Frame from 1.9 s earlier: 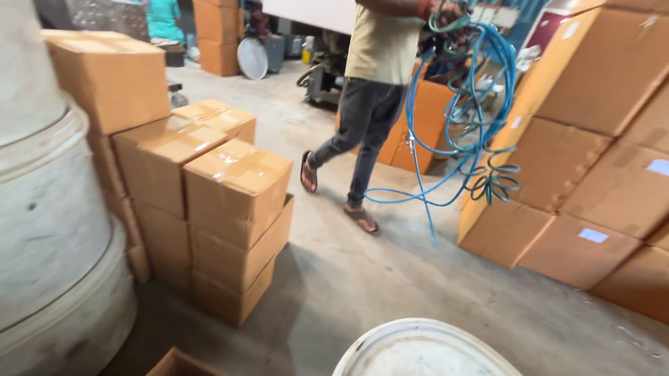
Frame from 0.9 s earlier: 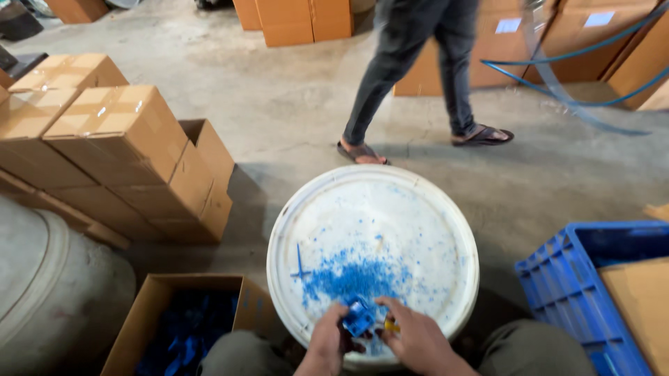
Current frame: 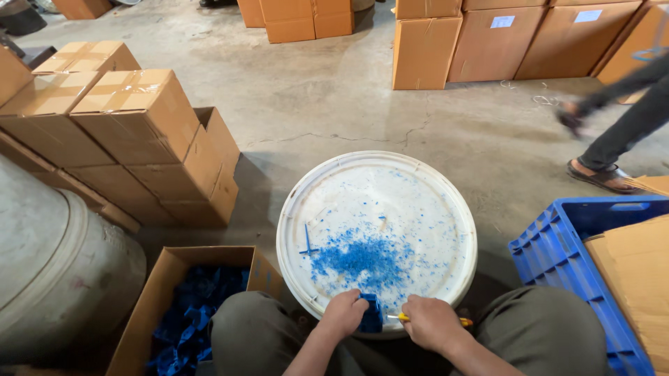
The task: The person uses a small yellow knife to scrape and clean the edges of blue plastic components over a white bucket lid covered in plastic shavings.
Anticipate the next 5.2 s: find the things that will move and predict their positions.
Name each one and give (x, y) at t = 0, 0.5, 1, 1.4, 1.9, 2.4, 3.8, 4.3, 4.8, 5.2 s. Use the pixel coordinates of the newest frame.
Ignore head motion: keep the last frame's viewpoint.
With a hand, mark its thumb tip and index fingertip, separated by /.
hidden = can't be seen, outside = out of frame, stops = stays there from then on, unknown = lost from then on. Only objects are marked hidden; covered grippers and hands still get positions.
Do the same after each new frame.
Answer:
blue plastic component: (369, 313) (372, 301) (377, 293) (374, 290) (367, 284) (364, 275) (375, 297) stops
small yellow knife: (412, 317) (416, 314) (418, 289) (396, 277) (400, 272) hidden (388, 287) stops
left hand: (363, 300)/(358, 302) (372, 292)/(376, 287) (378, 286)/(372, 279) (379, 279)/(372, 274) (363, 277)/(358, 275) (360, 266)/(358, 262) (375, 272)/(374, 265) stops
right hand: (405, 323)/(408, 319) (401, 315)/(416, 321) (400, 291)/(398, 279) (382, 278)/(382, 274) (385, 273)/(389, 271) (409, 270)/(402, 268) (365, 312)/(381, 285) (368, 313)/(384, 289) stops

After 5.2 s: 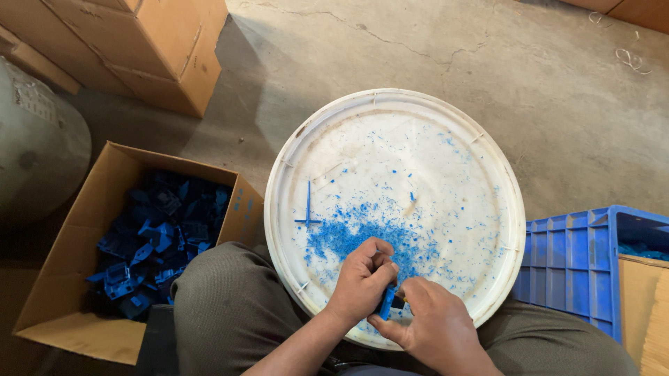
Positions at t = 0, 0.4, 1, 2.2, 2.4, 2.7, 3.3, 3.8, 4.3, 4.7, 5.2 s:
blue plastic component: (387, 301) (387, 299) (387, 301) (387, 296) (387, 295) (386, 295) (386, 294) (390, 286) stops
small yellow knife: (407, 300) (406, 303) (405, 299) (407, 307) (406, 302) (405, 305) (410, 308) (423, 289) (418, 285) (412, 288) (410, 289)
left hand: (394, 267)/(392, 260) (394, 267)/(392, 260) (395, 266)/(393, 260) (393, 262)/(391, 256) (392, 262)/(391, 255) (392, 263)/(390, 255) (390, 262)/(389, 254) (382, 244)/(390, 267) (385, 251)/(381, 271) (387, 253)/(381, 278) (386, 251)/(383, 278)
right hand: (373, 321)/(401, 296) (372, 320)/(402, 309) (372, 324)/(401, 296) (370, 318)/(402, 316) (372, 320)/(402, 305) (369, 318)/(401, 309) (370, 317)/(403, 320) (400, 287)/(408, 291) (381, 308)/(409, 281) (375, 315)/(409, 291) (376, 314)/(409, 294)

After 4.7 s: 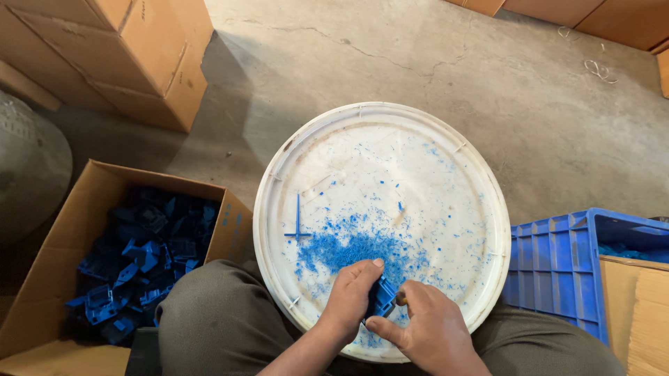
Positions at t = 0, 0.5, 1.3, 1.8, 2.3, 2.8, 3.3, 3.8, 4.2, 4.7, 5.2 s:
blue plastic component: (382, 298) (381, 297) (384, 288) (382, 290) (382, 284) (381, 283) (368, 288) stops
small yellow knife: (403, 298) (401, 298) (399, 312) (400, 295) (401, 299) (401, 301) (390, 295) (392, 298) (393, 298) (398, 301) (402, 299)
left hand: (377, 263)/(373, 288) (377, 261)/(374, 288) (378, 258)/(370, 282) (377, 275)/(370, 277) (380, 281)/(375, 277) (385, 270)/(379, 271) (360, 246)/(364, 265) (372, 251)/(362, 274) stops
right hand: (368, 327)/(401, 300) (369, 326)/(401, 303) (373, 313)/(396, 322) (371, 305)/(399, 301) (376, 301)/(402, 302) (381, 298)/(398, 303) (399, 295)/(390, 291) (386, 300)/(386, 294) (386, 300)/(385, 294) (381, 304)/(382, 292) (380, 301)/(385, 280)

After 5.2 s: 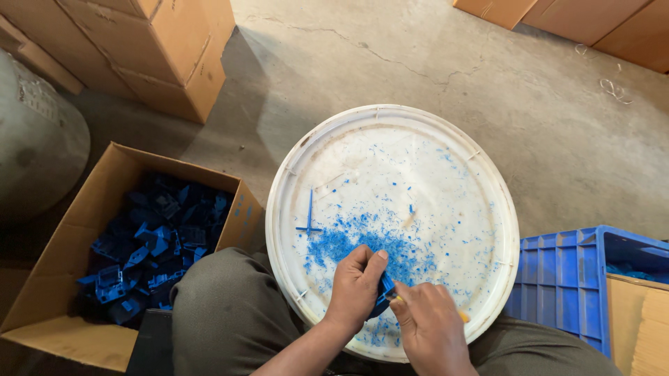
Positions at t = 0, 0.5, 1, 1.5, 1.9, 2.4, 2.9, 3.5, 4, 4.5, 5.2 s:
small yellow knife: (414, 303) (416, 289) (413, 295) (414, 295) (411, 295) (409, 297) (401, 306) (406, 299) (402, 304) stops
left hand: (384, 252)/(373, 276) (401, 264)/(392, 266) (397, 259)/(389, 279) (397, 260)/(389, 279) (398, 259)/(390, 277) (400, 261)/(389, 281) (397, 259)/(387, 276) (397, 260)/(388, 278) (394, 259)/(386, 276) (392, 256)/(384, 276) (389, 254)/(382, 272)
right hand: (392, 302)/(397, 282) (422, 294)/(415, 276) (376, 326)/(403, 285) (376, 322)/(406, 292) (376, 329)/(404, 290) (371, 333)/(404, 296) (370, 323)/(400, 306) (371, 327)/(403, 299) (370, 324)/(400, 306) stops

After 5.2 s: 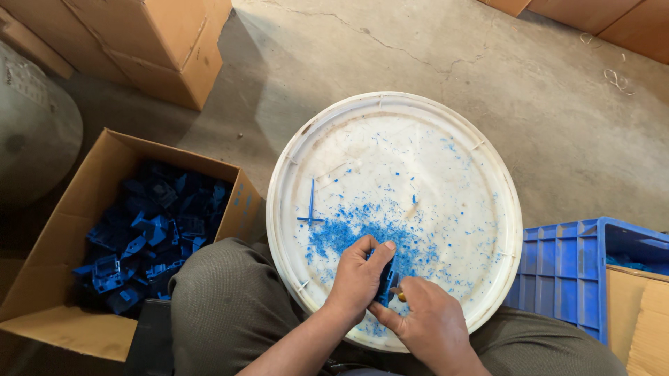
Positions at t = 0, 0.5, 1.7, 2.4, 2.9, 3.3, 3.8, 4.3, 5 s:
blue plastic component: (385, 281) (386, 280) (389, 266) (386, 273) (385, 280) (386, 273) (386, 271) (386, 273) (381, 274)
small yellow knife: (402, 297) (404, 301) (410, 292) (416, 262) (403, 269) (395, 294) (410, 283) (406, 282) (400, 292)
left hand: (390, 243)/(384, 261) (388, 243)/(382, 262) (369, 237)/(377, 249) (378, 233)/(379, 254) (384, 237)/(383, 254) (381, 234)/(380, 253) (379, 233)/(376, 247) (383, 233)/(378, 250) (386, 240)/(377, 256)
right hand: (370, 310)/(401, 299) (371, 309)/(402, 304) (384, 285)/(412, 304) (413, 262)/(418, 265) (401, 265)/(410, 271) (393, 295)/(403, 299) (380, 300)/(402, 273) (379, 298)/(399, 274) (375, 302)/(399, 295)

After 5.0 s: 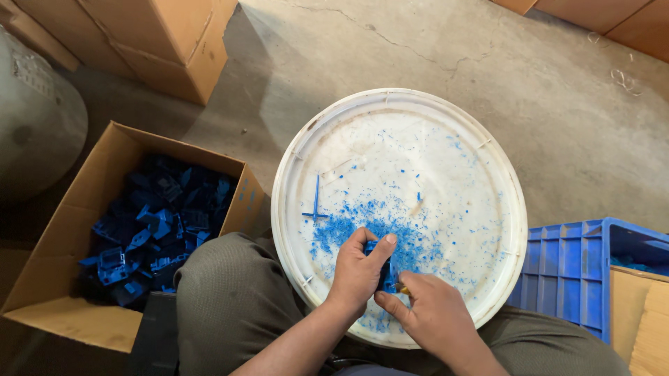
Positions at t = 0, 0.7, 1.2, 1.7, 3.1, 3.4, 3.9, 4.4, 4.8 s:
blue plastic component: (385, 272) (385, 260) (390, 270) (390, 279) (393, 265) (397, 280) (395, 292) stops
small yellow knife: (403, 289) (424, 281) (421, 284) (413, 291) (424, 276) (423, 280) (420, 283) (420, 285) (418, 289)
left hand: (390, 238)/(381, 253) (394, 237)/(385, 247) (384, 233)/(386, 250) (383, 240)/(381, 263) (403, 248)/(390, 250) (405, 249)/(400, 255) (401, 257)/(392, 263) (403, 261)/(390, 265) (404, 262)/(387, 265)
right hand: (378, 299)/(402, 293) (397, 288)/(407, 259) (389, 296)/(407, 267) (384, 303)/(411, 291) (409, 277)/(413, 286) (406, 283)/(412, 285) (389, 327)/(407, 289) (386, 331)/(410, 285) (384, 326)/(419, 297)

